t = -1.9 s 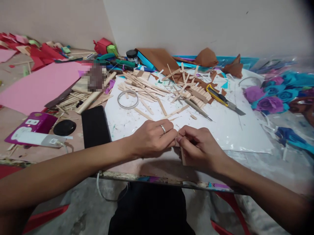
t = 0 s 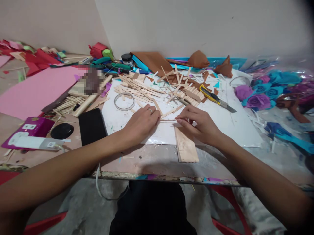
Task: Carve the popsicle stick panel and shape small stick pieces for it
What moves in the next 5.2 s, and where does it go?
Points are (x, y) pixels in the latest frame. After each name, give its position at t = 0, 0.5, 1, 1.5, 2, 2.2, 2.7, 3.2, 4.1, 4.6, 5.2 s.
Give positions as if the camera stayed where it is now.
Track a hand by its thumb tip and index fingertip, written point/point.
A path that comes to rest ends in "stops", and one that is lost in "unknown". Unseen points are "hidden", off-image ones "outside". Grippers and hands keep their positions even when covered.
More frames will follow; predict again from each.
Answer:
thin wooden popsicle stick: (168, 121) (170, 124) (171, 124) (172, 126) (172, 126) (172, 127) (172, 128) (172, 129) stops
left hand: (157, 118)/(157, 120) (165, 124)/(166, 126) (165, 124)/(165, 126) (166, 125)/(165, 127) (166, 125)/(165, 128) (167, 125)/(165, 129) (168, 126)/(165, 131) (170, 131)/(167, 133) stops
right hand: (179, 121)/(177, 123) (177, 126)/(178, 129) (178, 126)/(177, 130) (178, 126)/(178, 131) (179, 127)/(178, 131) (179, 128)/(179, 132) (179, 130)/(178, 133) (176, 131)/(176, 133) (175, 132)/(177, 134) stops

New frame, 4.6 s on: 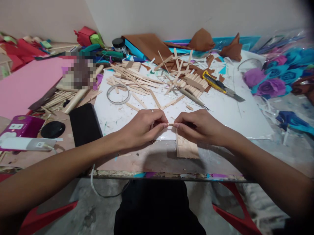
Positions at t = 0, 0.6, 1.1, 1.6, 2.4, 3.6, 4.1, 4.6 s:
left hand: (167, 126)/(165, 128) (168, 126)/(165, 128) (167, 126)/(167, 129) (166, 126)/(167, 127) (178, 127)/(170, 131) (177, 130)/(167, 136) (171, 127)/(166, 134) (174, 128)/(170, 137)
right hand: (176, 128)/(177, 130) (176, 127)/(178, 129) (177, 128)/(176, 129) (177, 129)/(174, 127) (191, 125)/(180, 126) (188, 133)/(175, 134) (179, 128)/(181, 132) (177, 129)/(183, 135)

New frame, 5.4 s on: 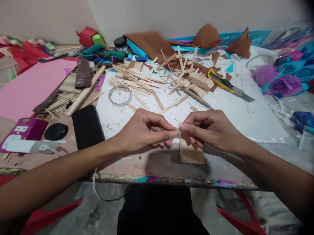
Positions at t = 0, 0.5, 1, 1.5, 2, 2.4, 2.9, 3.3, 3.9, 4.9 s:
left hand: (177, 135)/(176, 134) (178, 136)/(176, 134) (178, 136)/(176, 135) (178, 136)/(176, 136) (178, 137)/(174, 138) (178, 141)/(172, 138) (177, 141)/(175, 138) (176, 142)/(177, 136) (175, 137)/(178, 135) (173, 140)/(177, 139)

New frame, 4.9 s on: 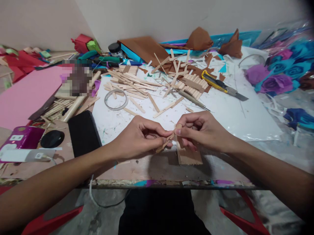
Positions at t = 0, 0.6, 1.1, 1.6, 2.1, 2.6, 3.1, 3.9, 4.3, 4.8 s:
thin wooden popsicle stick: (171, 137) (171, 138) (170, 138) (169, 140) (171, 141) (171, 142) (171, 142) (170, 146) (165, 128) (169, 123)
left hand: (168, 143)/(172, 142) (171, 144)/(170, 144) (167, 141)/(171, 141) (169, 141)/(173, 142) (169, 143)/(175, 142) (169, 143)/(175, 140) (171, 142)/(172, 142) (178, 147)/(168, 145) (168, 123)/(161, 129) (166, 125)/(162, 131)
right hand: (173, 137)/(179, 138) (173, 137)/(179, 139) (172, 136)/(178, 138) (172, 135)/(179, 138) (173, 136)/(179, 138) (173, 136)/(180, 138) (174, 136)/(180, 138) (168, 142)/(175, 142) (169, 140)/(175, 143) (176, 122)/(182, 126)

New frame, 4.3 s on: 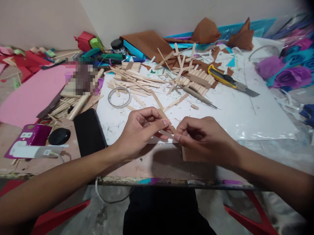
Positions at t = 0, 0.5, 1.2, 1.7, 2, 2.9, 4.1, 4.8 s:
thin wooden popsicle stick: (170, 126) (174, 121) (177, 121) stops
left hand: (174, 121)/(166, 127) (171, 123)/(166, 128) (168, 121)/(170, 130) (170, 127)/(172, 136) (168, 128)/(171, 137) (169, 127)/(169, 139) (173, 128)/(175, 136) (174, 128)/(175, 137)
right hand: (174, 138)/(180, 141) (181, 119)/(188, 124) (184, 118)/(190, 123) (185, 119)/(191, 123) (185, 120)/(191, 123) (187, 119)/(191, 122) (185, 115)/(189, 120) (187, 115)/(190, 120)

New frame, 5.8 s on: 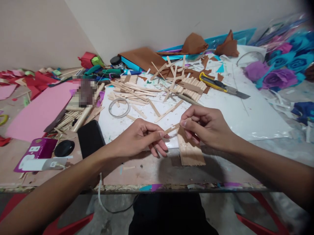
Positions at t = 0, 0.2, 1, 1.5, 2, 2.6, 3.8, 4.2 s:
thin wooden popsicle stick: (172, 129) (172, 129) (173, 129) (172, 129) (175, 131) (176, 134) (188, 157) (190, 162)
left hand: (169, 134)/(171, 142) (169, 134)/(171, 143) (168, 135)/(172, 142) (169, 138)/(170, 145) (169, 140)/(170, 150) (167, 144)/(165, 153) (176, 163)/(176, 170) (177, 167)/(181, 172)
right hand: (179, 122)/(184, 125) (180, 122)/(183, 126) (180, 122)/(183, 125) (178, 123)/(182, 125) (175, 132)/(178, 132) (177, 133)/(183, 133) (170, 146)/(192, 158) (172, 150)/(193, 158)

